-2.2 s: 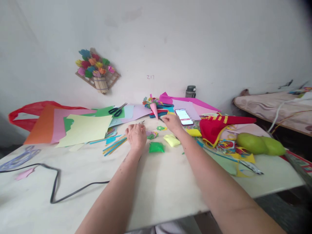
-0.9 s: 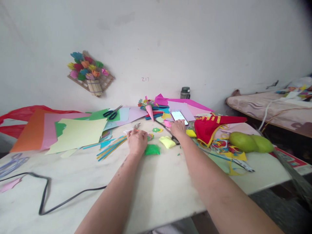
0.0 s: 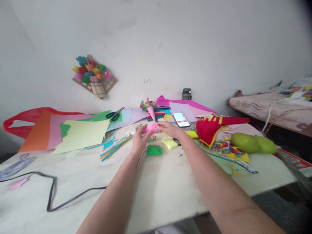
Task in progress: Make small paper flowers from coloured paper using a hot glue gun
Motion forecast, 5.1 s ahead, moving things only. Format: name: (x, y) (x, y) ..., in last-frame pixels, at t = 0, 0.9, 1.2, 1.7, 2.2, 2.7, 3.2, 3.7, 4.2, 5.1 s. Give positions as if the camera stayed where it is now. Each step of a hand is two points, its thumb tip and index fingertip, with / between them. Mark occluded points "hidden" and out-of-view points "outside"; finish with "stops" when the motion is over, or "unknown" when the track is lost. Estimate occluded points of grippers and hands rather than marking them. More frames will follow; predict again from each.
pink clay packet: (152, 128) (151, 135) stops
left hand: (151, 131)/(148, 126) (151, 131)/(149, 132) stops
right hand: (157, 128)/(155, 129) (151, 130)/(150, 130) stops

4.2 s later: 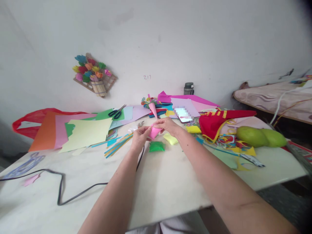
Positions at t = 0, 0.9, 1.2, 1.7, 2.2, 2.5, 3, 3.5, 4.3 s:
right hand: (154, 126)/(152, 126) (154, 128)/(152, 126) (153, 128)/(152, 127) (155, 129)/(152, 129) (157, 129)/(154, 130) (158, 131)/(154, 131) (158, 132)/(156, 133) (156, 129)/(155, 130) (154, 129)/(156, 131)

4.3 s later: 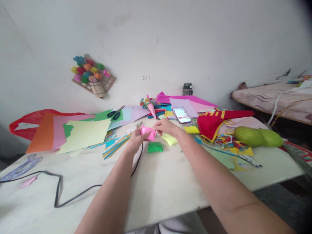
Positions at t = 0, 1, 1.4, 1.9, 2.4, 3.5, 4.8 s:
right hand: (153, 130)/(154, 132) (155, 131)/(155, 132) (153, 131)/(153, 132) (154, 132)/(155, 132) (154, 132)/(155, 133) (154, 130)/(154, 132) (157, 125)/(156, 124)

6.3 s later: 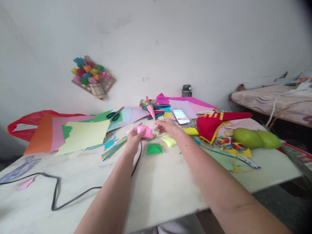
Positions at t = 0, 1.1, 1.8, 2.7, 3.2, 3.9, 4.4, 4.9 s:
right hand: (157, 121)/(156, 124) (155, 122)/(158, 124) (155, 122)/(157, 124) (155, 124)/(157, 123) (183, 108)/(180, 113) (149, 129)/(149, 127) (148, 129)/(150, 129) (148, 129)/(148, 127)

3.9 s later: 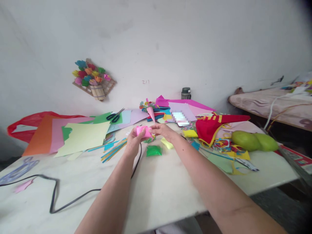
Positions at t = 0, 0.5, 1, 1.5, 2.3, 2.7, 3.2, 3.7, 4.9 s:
left hand: (145, 130)/(145, 128) (147, 131)/(146, 128) (147, 131)/(146, 128) (142, 127)/(144, 129) (142, 129)/(144, 129) (142, 129)/(145, 129) (143, 128)/(147, 133) (146, 130)/(147, 137) (148, 131)/(149, 134)

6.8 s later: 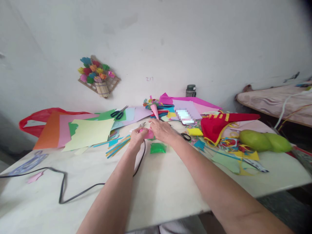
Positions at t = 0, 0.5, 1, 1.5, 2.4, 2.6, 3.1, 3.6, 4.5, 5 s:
left hand: (149, 130)/(148, 131) (149, 129)/(149, 131) (148, 128)/(149, 130) (152, 127)/(151, 130) (153, 127)/(153, 128) (153, 127)/(153, 128) (152, 124)/(152, 125) stops
right hand: (152, 129)/(149, 128) (158, 121)/(156, 119) (155, 122)/(153, 122) (156, 118)/(156, 122) (161, 116)/(158, 121) (160, 117)/(159, 121) (155, 122)/(154, 125) (156, 123)/(155, 125) (156, 127)/(153, 128) (154, 129)/(154, 130)

